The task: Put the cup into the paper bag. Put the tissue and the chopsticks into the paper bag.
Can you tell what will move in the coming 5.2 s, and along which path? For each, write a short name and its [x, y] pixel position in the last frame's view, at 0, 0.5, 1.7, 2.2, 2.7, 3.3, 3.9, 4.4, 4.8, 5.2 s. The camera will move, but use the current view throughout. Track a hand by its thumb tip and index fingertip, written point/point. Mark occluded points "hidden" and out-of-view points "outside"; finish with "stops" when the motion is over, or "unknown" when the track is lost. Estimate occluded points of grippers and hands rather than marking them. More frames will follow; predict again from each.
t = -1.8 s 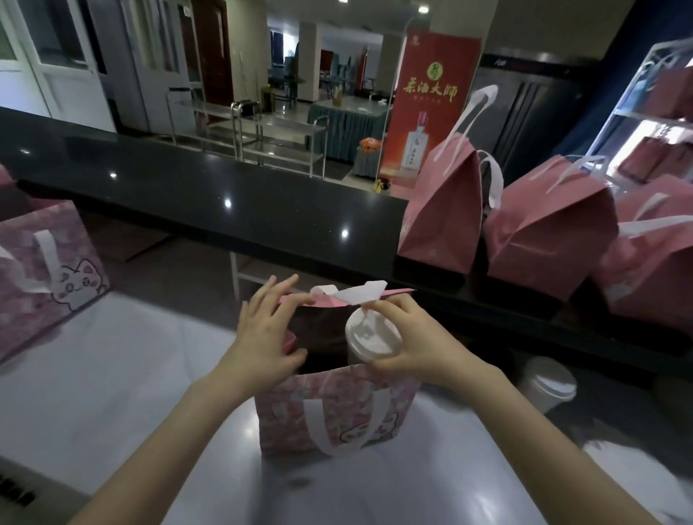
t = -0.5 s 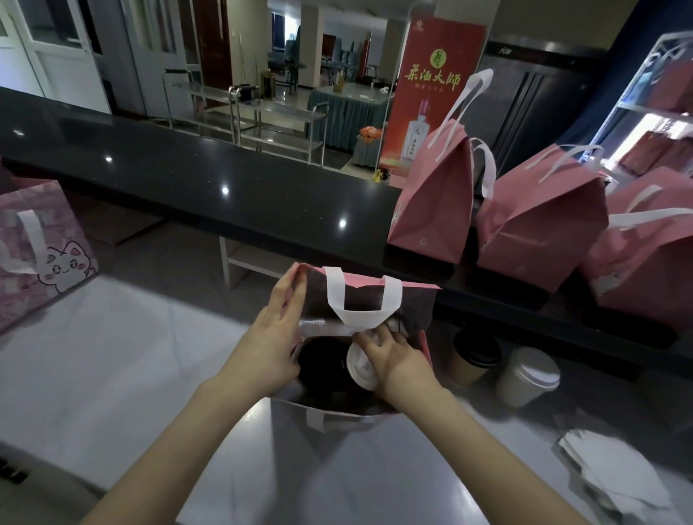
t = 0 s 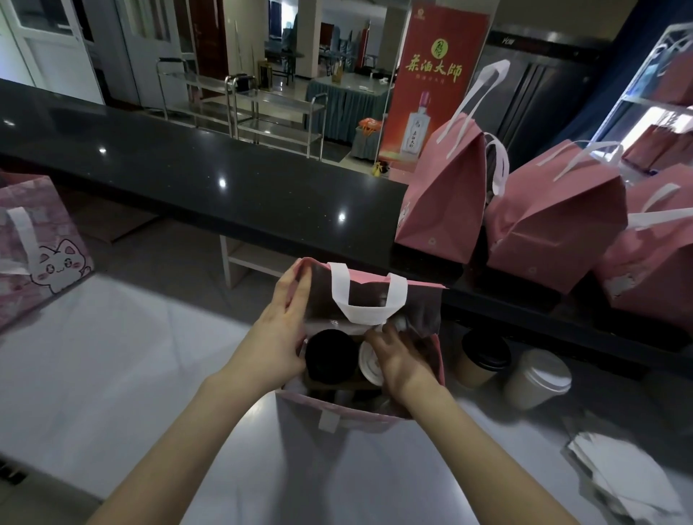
pink cat-print bag: [360, 357] [357, 345] [352, 365] [356, 372] [356, 372] [356, 372] [356, 372] [356, 372] [349, 369] [347, 369]
white tissue: [628, 473] [628, 473] [628, 473] [628, 473] [633, 465] [649, 474] [656, 475] [670, 439] [546, 349] [446, 299]
left hand: [305, 351]/[303, 263] [307, 343]/[305, 249] [437, 341]/[440, 320] [643, 482]/[638, 463] [636, 503]/[623, 480] [636, 472]/[631, 470] [641, 493]/[639, 488] [610, 402]/[634, 403] [409, 347]/[426, 338] [330, 323]/[355, 300]
right hand: [389, 369]/[365, 331] [379, 373]/[368, 328] [478, 358]/[471, 340] [672, 486]/[662, 464] [644, 502]/[634, 481] [663, 498]/[661, 490] [660, 513]/[645, 487] [656, 431]/[672, 431] [539, 342]/[541, 333] [452, 289]/[449, 278]

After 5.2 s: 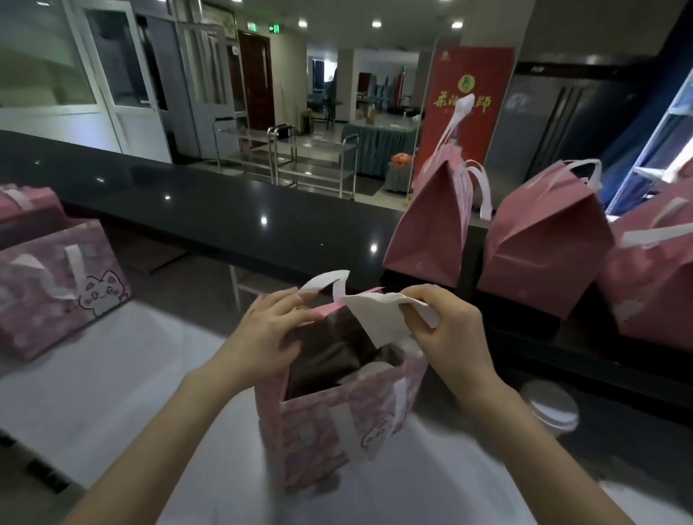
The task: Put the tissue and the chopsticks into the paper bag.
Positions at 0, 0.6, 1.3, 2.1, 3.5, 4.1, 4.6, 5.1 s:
pink cat-print bag: [341, 395] [336, 407] [335, 406] hidden hidden [407, 412] [348, 405] [325, 403]
white tissue: [384, 316] [319, 377] [343, 379] stops
wrapped black chopsticks: hidden hidden hidden hidden outside [592, 415] [358, 358] [328, 368]
left hand: [296, 342]/[322, 320] [301, 357]/[325, 305] [374, 338]/[369, 332] outside outside [544, 411]/[531, 394] [300, 365]/[304, 337] [294, 385]/[307, 312]
right hand: [404, 308]/[399, 297] [339, 384]/[339, 370] [427, 352]/[426, 349] outside outside [583, 415]/[582, 406] [388, 349]/[383, 342] [353, 356]/[341, 350]

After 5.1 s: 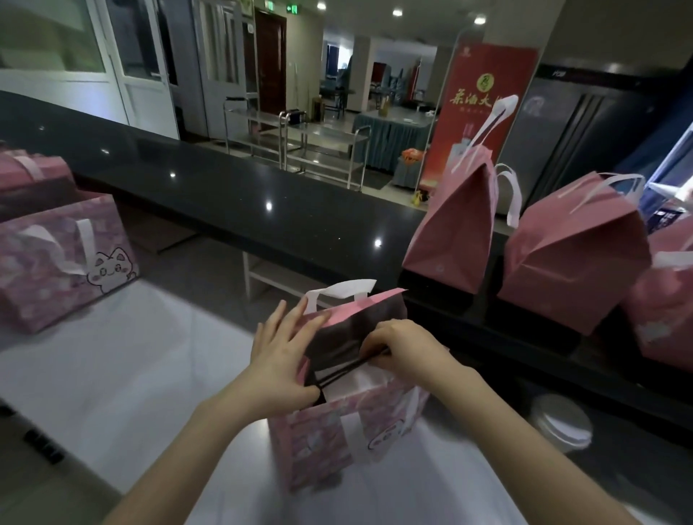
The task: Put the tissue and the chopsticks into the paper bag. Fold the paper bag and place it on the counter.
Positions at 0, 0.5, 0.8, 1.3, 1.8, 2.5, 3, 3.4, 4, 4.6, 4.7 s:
pink cat-print bag: [346, 406] [368, 413] [368, 405] [357, 387] [364, 398] [385, 430] [391, 435] [389, 438] [393, 445] [394, 437] [397, 439]
wrapped black chopsticks: [349, 369] [363, 383] hidden hidden hidden hidden hidden hidden hidden hidden hidden
left hand: [312, 383]/[329, 309] [354, 410]/[329, 314] [333, 388]/[317, 305] [311, 354]/[326, 294] [296, 349]/[332, 307] [323, 381]/[335, 367] [319, 368]/[322, 365] [347, 380]/[353, 372] [368, 386]/[378, 385] [325, 374]/[329, 367] [323, 380]/[327, 373]
right hand: [371, 358]/[359, 350] [387, 361]/[383, 318] [403, 387]/[384, 314] [392, 347]/[371, 300] [416, 352]/[407, 341] [437, 380]/[434, 373] [450, 381]/[456, 379] [419, 374]/[409, 373] [398, 381]/[385, 375] [455, 386]/[451, 384] [452, 379]/[446, 368]

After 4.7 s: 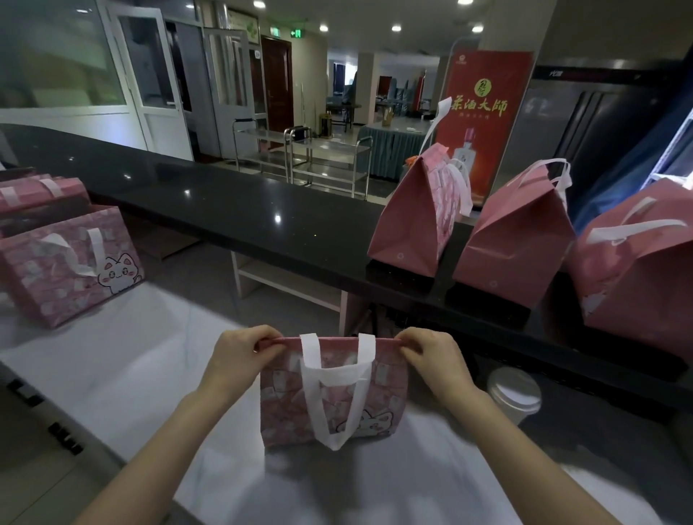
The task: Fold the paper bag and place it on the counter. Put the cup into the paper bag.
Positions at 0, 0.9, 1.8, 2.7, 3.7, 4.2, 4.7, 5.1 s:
pink cat-print bag: [335, 390] [283, 394] [268, 238] [352, 212] [343, 204] stops
pink cat-print bag: [70, 264] [70, 264] [70, 264] [70, 264] [70, 264] [70, 264] [72, 265] [93, 271]
left hand: [281, 348]/[284, 342] [283, 491]/[257, 422] [257, 304]/[237, 262] [304, 231]/[311, 199] [162, 273]/[163, 255] [14, 257]/[9, 244] [24, 248]/[19, 241] [33, 265]/[23, 260]
right hand: [398, 347]/[393, 338] [290, 479]/[318, 392] [295, 310]/[305, 241] [345, 241]/[358, 201] [214, 268]/[216, 252] [84, 260]/[85, 245] [48, 236]/[40, 216] [76, 250]/[70, 246]

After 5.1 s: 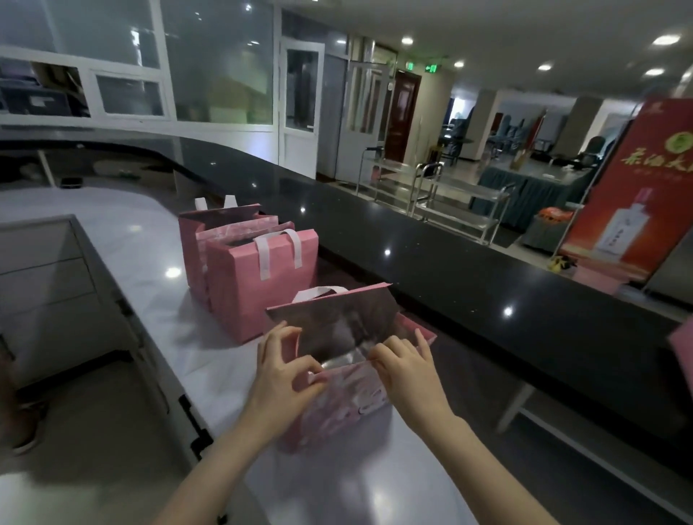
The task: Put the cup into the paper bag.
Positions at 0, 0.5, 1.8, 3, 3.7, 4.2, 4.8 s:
pink cat-print bag: [346, 373] outside outside outside outside outside outside
left hand: [325, 384]/[320, 378] outside outside outside outside outside outside
right hand: [373, 370]/[366, 361] outside outside unknown

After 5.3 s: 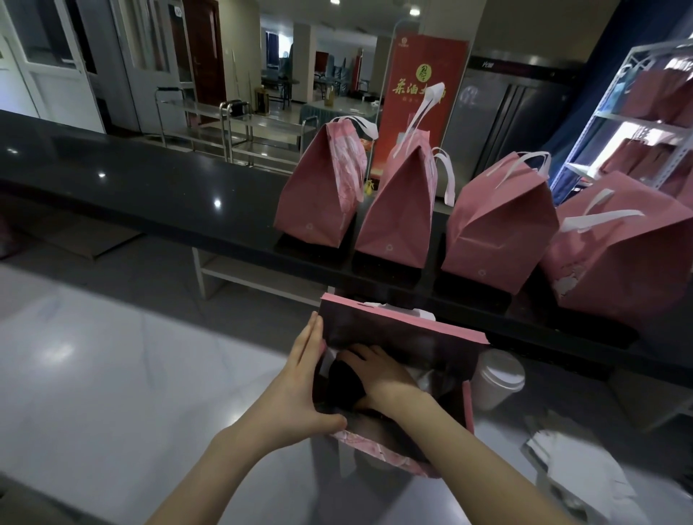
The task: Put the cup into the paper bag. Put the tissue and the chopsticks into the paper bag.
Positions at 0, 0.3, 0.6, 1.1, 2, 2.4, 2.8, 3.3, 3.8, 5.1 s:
pink cat-print bag: [395, 384] [397, 375] [396, 380] [398, 385] [399, 385] [395, 388] [398, 387] [404, 389] [402, 380] [400, 368]
black-lidded brown cup: [344, 383] [348, 377] [363, 387] [363, 387] [363, 387] [363, 387] [363, 387] [363, 387] [363, 387] hidden
white-lidded paper cup: [496, 379] [496, 379] [496, 379] [499, 381] [541, 375] [487, 341] [422, 389] [400, 394] [400, 388] hidden
left hand: [347, 420]/[320, 313] [349, 401]/[321, 303] [377, 375]/[353, 315] [382, 395]/[367, 326] [370, 404]/[362, 325] [374, 413]/[351, 322] [367, 429]/[347, 330] [351, 432]/[347, 324] [356, 408]/[342, 315] [571, 499]/[579, 472]
right hand: [356, 406]/[339, 354] [360, 402]/[341, 345] [442, 380]/[434, 367] [495, 394]/[502, 352] [529, 405]/[537, 347] [474, 381]/[478, 308] [423, 421]/[404, 356] [412, 423]/[395, 365] [401, 419]/[396, 363] [582, 503]/[585, 457]

